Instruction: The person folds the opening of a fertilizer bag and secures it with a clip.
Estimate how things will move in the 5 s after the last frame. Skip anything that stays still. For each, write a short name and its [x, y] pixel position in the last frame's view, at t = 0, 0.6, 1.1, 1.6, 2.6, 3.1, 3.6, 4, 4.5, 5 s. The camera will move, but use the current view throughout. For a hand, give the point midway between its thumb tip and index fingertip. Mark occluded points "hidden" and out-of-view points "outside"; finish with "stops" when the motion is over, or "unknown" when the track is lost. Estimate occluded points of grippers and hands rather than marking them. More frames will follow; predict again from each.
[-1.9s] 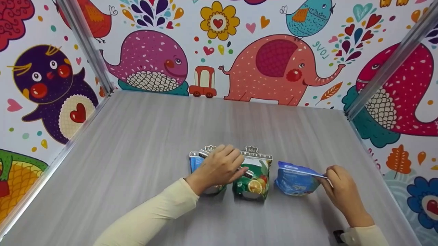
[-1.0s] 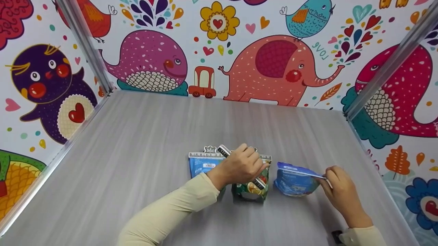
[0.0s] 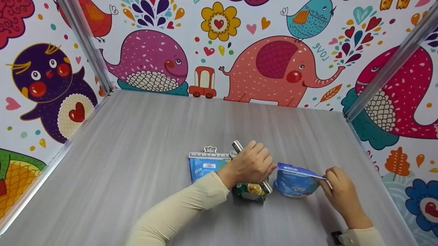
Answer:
piano-key patterned clip: [252, 167] [254, 168] [257, 167] [267, 163] [280, 161] [282, 162] [289, 166] [296, 169] [298, 170] [300, 171]
left hand: [269, 168] [273, 171] [276, 170] [285, 164] [299, 159] [301, 160] [306, 161] [312, 163] [314, 165] [318, 165]

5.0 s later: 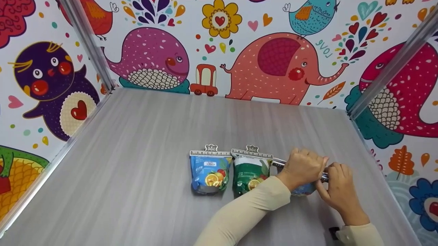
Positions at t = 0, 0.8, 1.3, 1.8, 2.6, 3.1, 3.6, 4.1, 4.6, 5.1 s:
left hand: [319, 164] [324, 168] [317, 176] [311, 176] [313, 177] [316, 178] [317, 177] [310, 173] [298, 171] [284, 171]

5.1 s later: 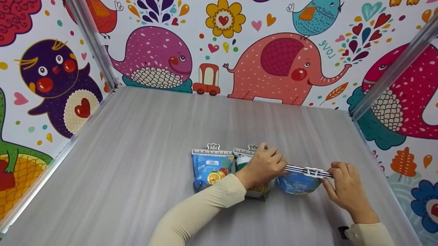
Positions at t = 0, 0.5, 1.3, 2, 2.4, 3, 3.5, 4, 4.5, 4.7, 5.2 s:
piano-key patterned clip: [309, 172] [309, 172] [308, 172] [308, 168] [309, 167] [310, 165] [308, 162] [307, 161] [305, 159] [303, 159] [299, 158]
left hand: [286, 170] [285, 170] [286, 171] [284, 172] [283, 170] [284, 167] [286, 166] [286, 164] [286, 164] [282, 157] [279, 153]
right hand: [325, 178] [326, 179] [325, 179] [324, 177] [325, 177] [326, 173] [327, 170] [325, 167] [323, 166] stops

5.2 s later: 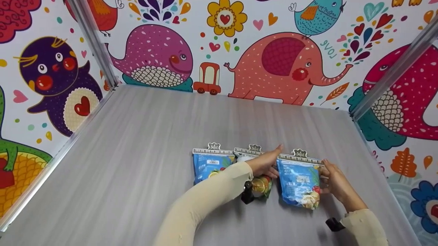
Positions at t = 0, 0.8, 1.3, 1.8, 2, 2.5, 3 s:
left hand: [279, 152] [282, 156] [290, 160] [294, 167] [294, 170] [285, 171] [262, 167]
right hand: [323, 164] [323, 166] [322, 169] [317, 175] stops

